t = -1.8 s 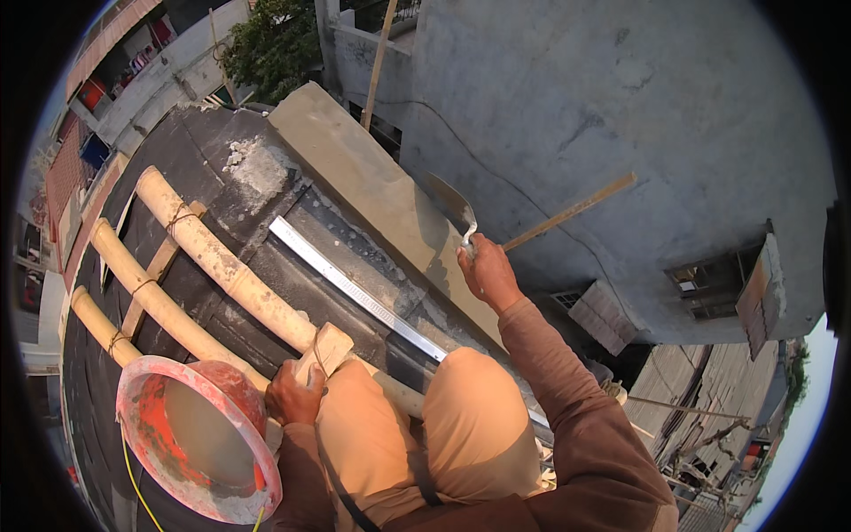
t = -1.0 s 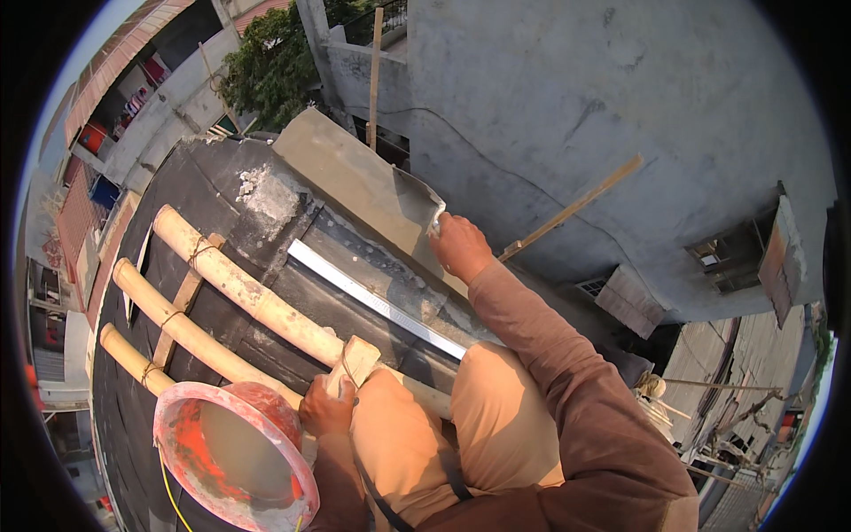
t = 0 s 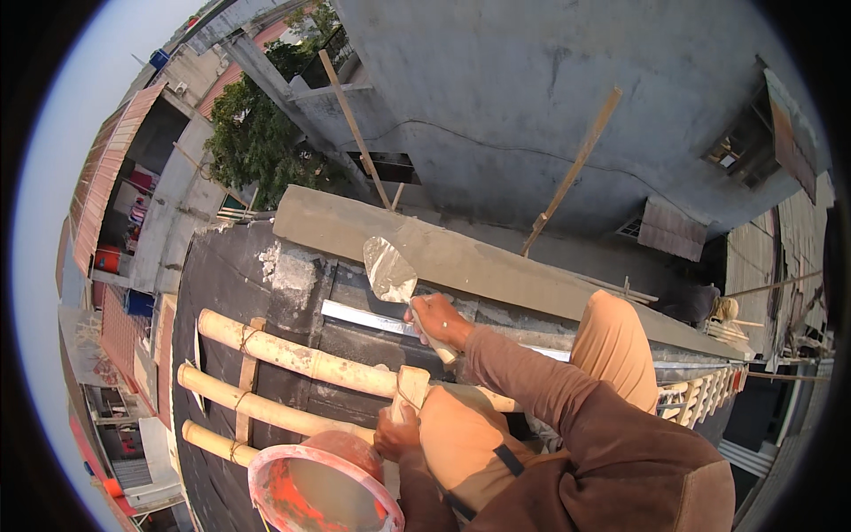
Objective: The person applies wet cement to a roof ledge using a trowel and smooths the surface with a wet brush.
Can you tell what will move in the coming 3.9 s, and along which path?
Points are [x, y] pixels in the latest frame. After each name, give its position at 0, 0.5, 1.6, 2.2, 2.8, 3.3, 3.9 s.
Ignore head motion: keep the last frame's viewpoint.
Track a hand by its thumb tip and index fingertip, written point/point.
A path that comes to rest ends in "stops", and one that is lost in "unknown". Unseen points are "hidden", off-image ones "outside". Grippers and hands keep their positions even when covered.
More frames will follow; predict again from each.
metal trowel with wooden handle: [396, 281] [401, 299] [508, 239] [368, 269] [444, 267] [373, 242] [442, 261]
right hand: [413, 302]/[410, 321] [415, 314]/[412, 334] [526, 267]/[531, 258] [390, 287]/[384, 303] [453, 291]/[437, 301] [389, 266]/[383, 283] [453, 283]/[437, 297]

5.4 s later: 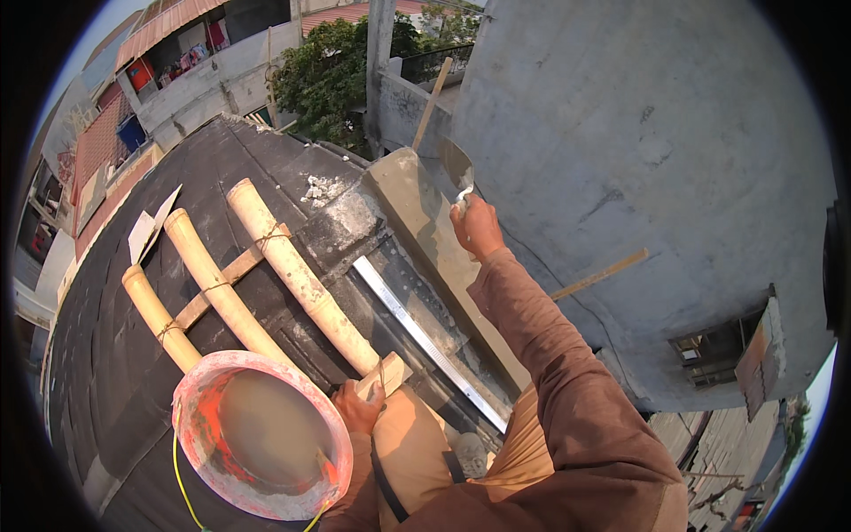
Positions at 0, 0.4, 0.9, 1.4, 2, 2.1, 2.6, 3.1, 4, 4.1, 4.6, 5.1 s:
metal trowel with wooden handle: [460, 174] [460, 224] [445, 164] [418, 189] [403, 230] [438, 219] [471, 204] [450, 212] [503, 340] [491, 325] [448, 302] [471, 326]
left hand: [377, 385]/[357, 392] [377, 385]/[356, 391] [374, 385]/[353, 392] [375, 386]/[354, 391] [368, 387]/[347, 391] [370, 386]/[348, 390] [370, 386]/[349, 389] [368, 387]/[348, 391] [353, 383]/[336, 386] stops
right hand: [455, 206]/[462, 207] [466, 253]/[468, 252] [446, 188]/[433, 197] [420, 214]/[404, 223] [415, 253]/[399, 260] [434, 247]/[417, 250] [469, 237]/[474, 236] [452, 245]/[458, 241] [509, 367]/[494, 372] [496, 352]/[481, 360] [460, 323]/[446, 337] [476, 358]/[466, 368]

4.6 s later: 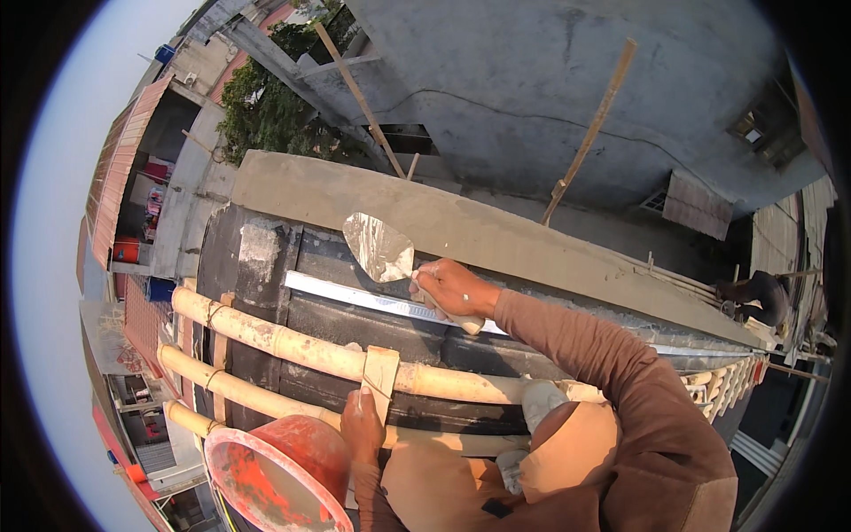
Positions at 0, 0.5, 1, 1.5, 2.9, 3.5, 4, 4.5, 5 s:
metal trowel with wooden handle: [390, 257] [431, 267] [709, 398] [659, 454] [662, 382] [553, 281] [495, 291] [456, 284] [473, 243]
left hand: [366, 391]/[368, 396] [367, 391]/[365, 395] [345, 379]/[338, 381] [334, 373]/[329, 372] [352, 385]/[345, 385] [353, 390]/[348, 393] [354, 390]/[353, 398] [357, 388]/[360, 399] [358, 388]/[364, 401]
right hand: [418, 271]/[419, 293] [458, 302]/[460, 317] [715, 429]/[711, 435] [663, 472]/[653, 479] [661, 410]/[669, 400] [558, 321]/[545, 327] [522, 311]/[504, 331] [487, 301]/[472, 324] [487, 273]/[476, 298]

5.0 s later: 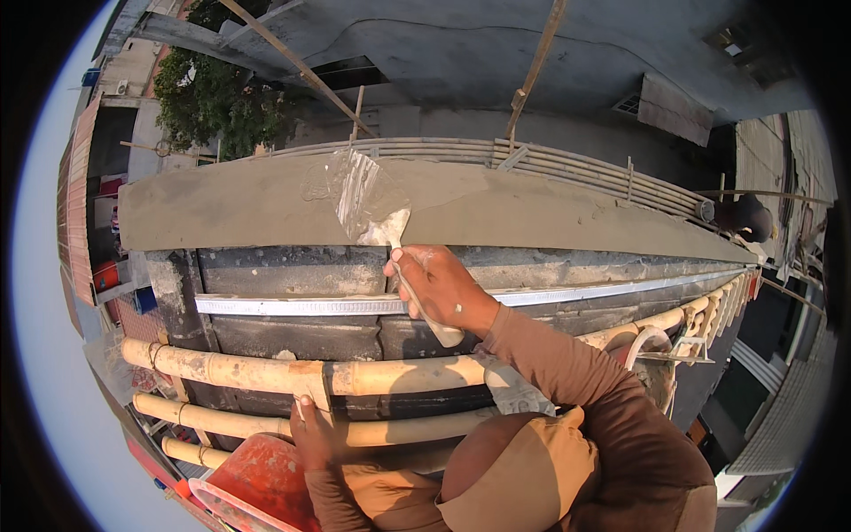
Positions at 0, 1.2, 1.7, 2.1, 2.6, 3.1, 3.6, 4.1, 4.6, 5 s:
metal trowel with wooden handle: [378, 214] [460, 274] [440, 269] [539, 254] [654, 245] [658, 250] [634, 178] [591, 219] [598, 182] [433, 318]
left hand: [303, 398]/[317, 405] [296, 397]/[315, 395] [293, 398]/[305, 393] [292, 396]/[306, 390] [293, 395]/[310, 386] [291, 396]/[304, 386] [292, 399]/[310, 389] [292, 401]/[312, 401] stops
right hand: [400, 254]/[397, 283] [486, 301]/[467, 324] [469, 306]/[453, 331] [566, 283]/[544, 303] [657, 258]/[639, 261] [661, 258]/[646, 262] [638, 211]/[626, 217] [609, 245]/[590, 257] [609, 233]/[596, 250] [482, 352]/[477, 364]

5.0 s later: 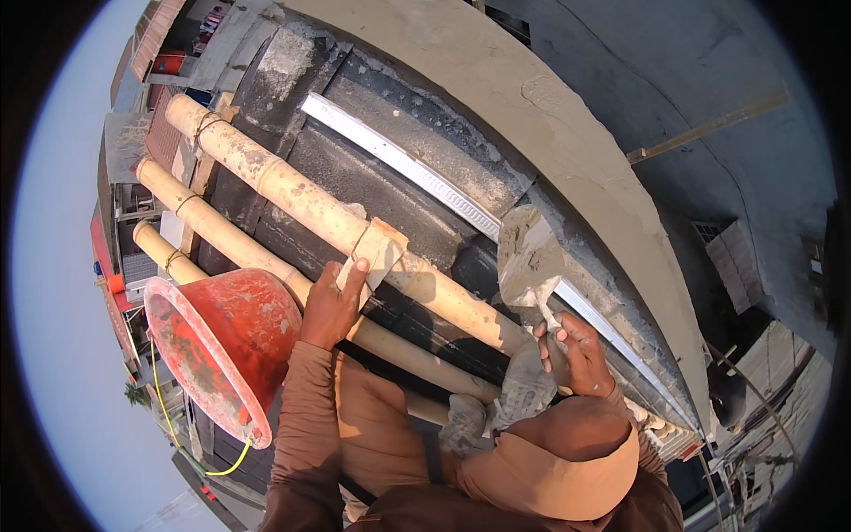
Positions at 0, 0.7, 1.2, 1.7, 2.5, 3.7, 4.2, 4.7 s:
metal trowel with wooden handle: [532, 270] [422, 239] [354, 217] [666, 415] outside [578, 494] outside [682, 196]
left hand: [358, 264]/[340, 273] [338, 254]/[355, 264] [340, 253]/[352, 263] [321, 245]/[344, 246] [321, 238]/[326, 242] [326, 242]/[327, 243] [324, 253]/[325, 250] [324, 256]/[335, 261]
right hand: [558, 325]/[539, 333] [477, 293]/[475, 302] [435, 282]/[433, 296] [672, 455]/[660, 462] outside [546, 508]/[554, 512] outside [683, 268]/[679, 270]

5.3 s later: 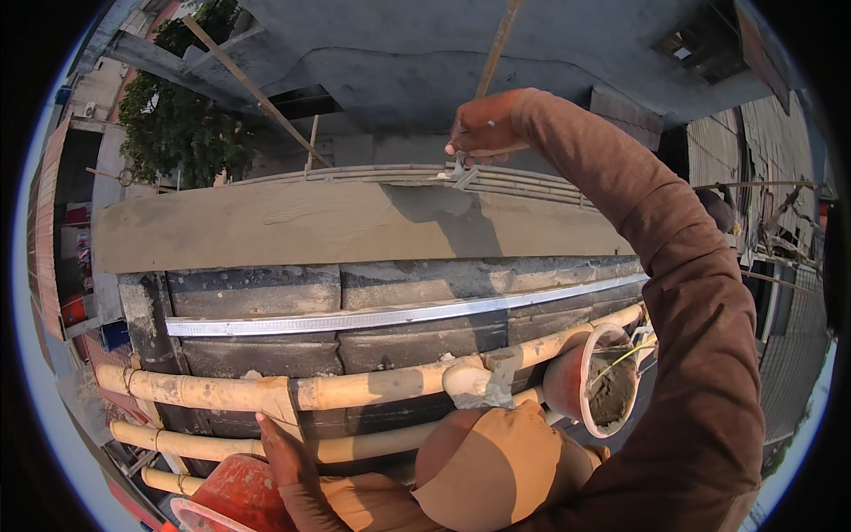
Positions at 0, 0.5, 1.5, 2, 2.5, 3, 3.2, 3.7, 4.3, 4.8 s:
metal trowel with wooden handle: [436, 184] [483, 179] [272, 182] [527, 206] [377, 249] [382, 212] [278, 244] [254, 246] [230, 250] [293, 168]
right hand: [455, 150]/[482, 162] [492, 152]/[514, 163] [299, 153]/[328, 157] [544, 232]/[548, 246] [413, 277]/[429, 280] [403, 244]/[415, 254] [315, 271]/[333, 274] [293, 267]/[312, 270] [272, 248]/[295, 245] [302, 144]/[337, 147]

